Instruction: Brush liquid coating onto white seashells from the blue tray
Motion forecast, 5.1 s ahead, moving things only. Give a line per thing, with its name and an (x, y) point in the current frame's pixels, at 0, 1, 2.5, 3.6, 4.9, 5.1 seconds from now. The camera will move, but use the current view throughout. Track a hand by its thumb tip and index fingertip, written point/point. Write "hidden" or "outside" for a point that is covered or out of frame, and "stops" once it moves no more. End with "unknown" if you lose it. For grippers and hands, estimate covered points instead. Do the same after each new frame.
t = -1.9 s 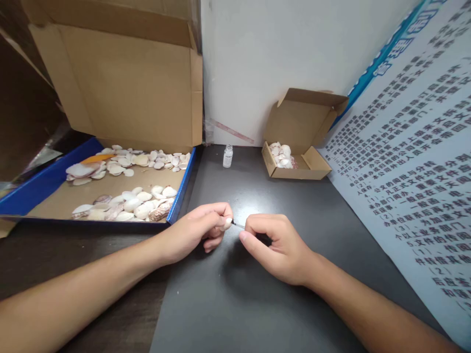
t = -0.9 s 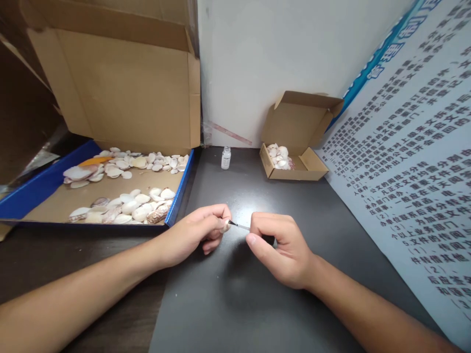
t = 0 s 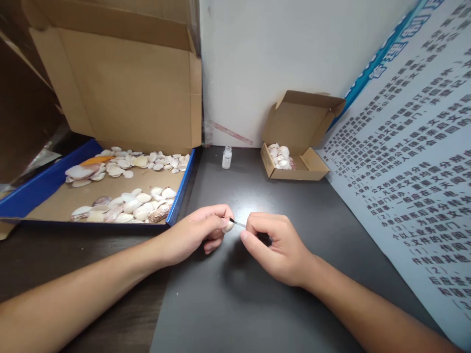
small white seashell: (229, 226) (228, 226) (227, 222) (225, 216) stops
applicator brush with black cap: (243, 227) (244, 227) (238, 229) (239, 217) (239, 226) (241, 229)
left hand: (232, 223)/(224, 228) (232, 223)/(223, 229) (232, 219)/(222, 228) (230, 212)/(223, 218) (229, 213)/(221, 223) (229, 212)/(220, 222)
right hand: (245, 235)/(268, 249) (246, 233)/(271, 250) (242, 231)/(269, 245) (240, 223)/(257, 238) (239, 236)/(257, 251) (240, 230)/(261, 245)

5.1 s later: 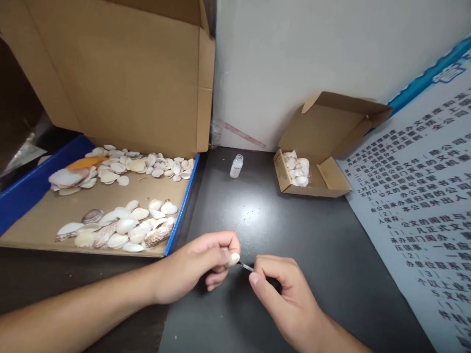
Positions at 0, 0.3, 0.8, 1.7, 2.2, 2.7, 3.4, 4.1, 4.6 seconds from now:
small white seashell: (233, 259) (236, 259) (236, 264) (236, 267) stops
left hand: (239, 253)/(228, 264) (241, 254)/(230, 266) (241, 260)/(229, 268) (242, 267)/(230, 269) (243, 270)/(231, 272) stops
right hand: (251, 273)/(276, 298) (253, 299)/(272, 315) (254, 281)/(277, 306) (253, 277)/(278, 301) (247, 285)/(270, 306) (248, 279)/(273, 304) (248, 280)/(272, 302) (252, 276)/(280, 302) (249, 273)/(276, 295)

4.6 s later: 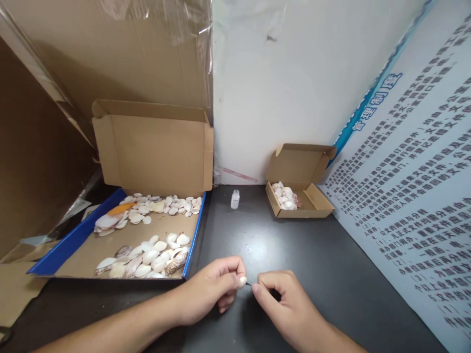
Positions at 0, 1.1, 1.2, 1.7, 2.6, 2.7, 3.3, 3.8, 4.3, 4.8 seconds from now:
small white seashell: (242, 281) (243, 281) (241, 280) (242, 283) (241, 272) stops
left hand: (248, 281)/(238, 285) (248, 281)/(237, 284) (248, 281)/(238, 286) (246, 281)/(238, 285) (243, 272)/(237, 275) (244, 272)/(238, 275) (243, 277)/(236, 280) (243, 273)/(238, 280) (243, 270)/(237, 279) (241, 269)/(233, 275)
right hand: (254, 287)/(279, 305) (254, 288)/(273, 305) (253, 285)/(274, 302) (257, 297)/(277, 314) (255, 301)/(271, 315) (252, 302)/(267, 315) (254, 311)/(266, 325) (254, 309)/(265, 323) (254, 309)/(265, 325) (275, 335)/(254, 323)

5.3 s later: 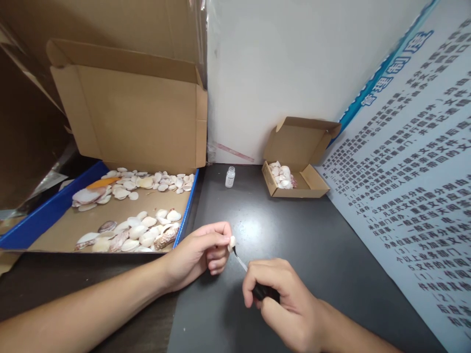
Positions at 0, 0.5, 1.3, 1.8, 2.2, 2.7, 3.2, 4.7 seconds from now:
right hand: (267, 306)/(253, 316) (265, 306)/(251, 314) (258, 310)/(238, 316) (261, 306)/(248, 313) (266, 317)/(252, 322) (262, 308)/(249, 313) (261, 308)/(250, 310) (260, 299)/(243, 302)

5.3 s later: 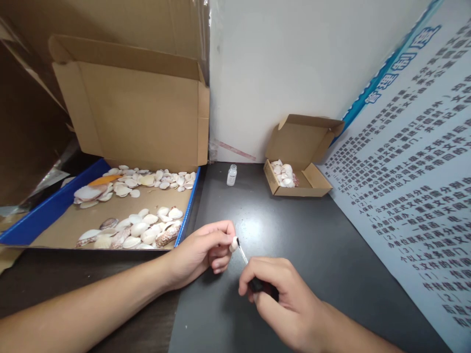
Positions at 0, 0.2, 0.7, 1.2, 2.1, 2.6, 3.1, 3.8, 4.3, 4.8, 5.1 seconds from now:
right hand: (263, 298)/(250, 305) (267, 301)/(262, 308) (265, 299)/(259, 305) (266, 302)/(263, 309) (265, 303)/(255, 308) (263, 299)/(255, 302) (262, 301)/(253, 305) (264, 295)/(261, 300) (262, 295)/(260, 302) (261, 300)/(256, 308) (262, 312)/(258, 319)

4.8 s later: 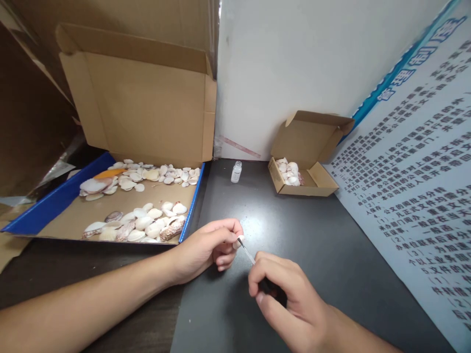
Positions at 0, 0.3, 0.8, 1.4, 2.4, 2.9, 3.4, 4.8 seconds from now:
applicator brush with black cap: (256, 266) (256, 273) (259, 269) (260, 266) (258, 267) (267, 266) (265, 274) (265, 262)
left hand: (241, 239)/(235, 240) (242, 240)/(232, 244) (240, 240)/(234, 243) (240, 242)/(234, 242) (243, 246)/(236, 247) (246, 249)/(236, 250) (244, 247)/(236, 246) (245, 245)/(238, 247)
right hand: (267, 297)/(263, 305) (268, 310)/(265, 316) (271, 302)/(262, 306) (274, 299)/(262, 304) (274, 301)/(267, 305) (277, 295)/(277, 302) (277, 308)/(276, 313) (276, 295)/(271, 300)

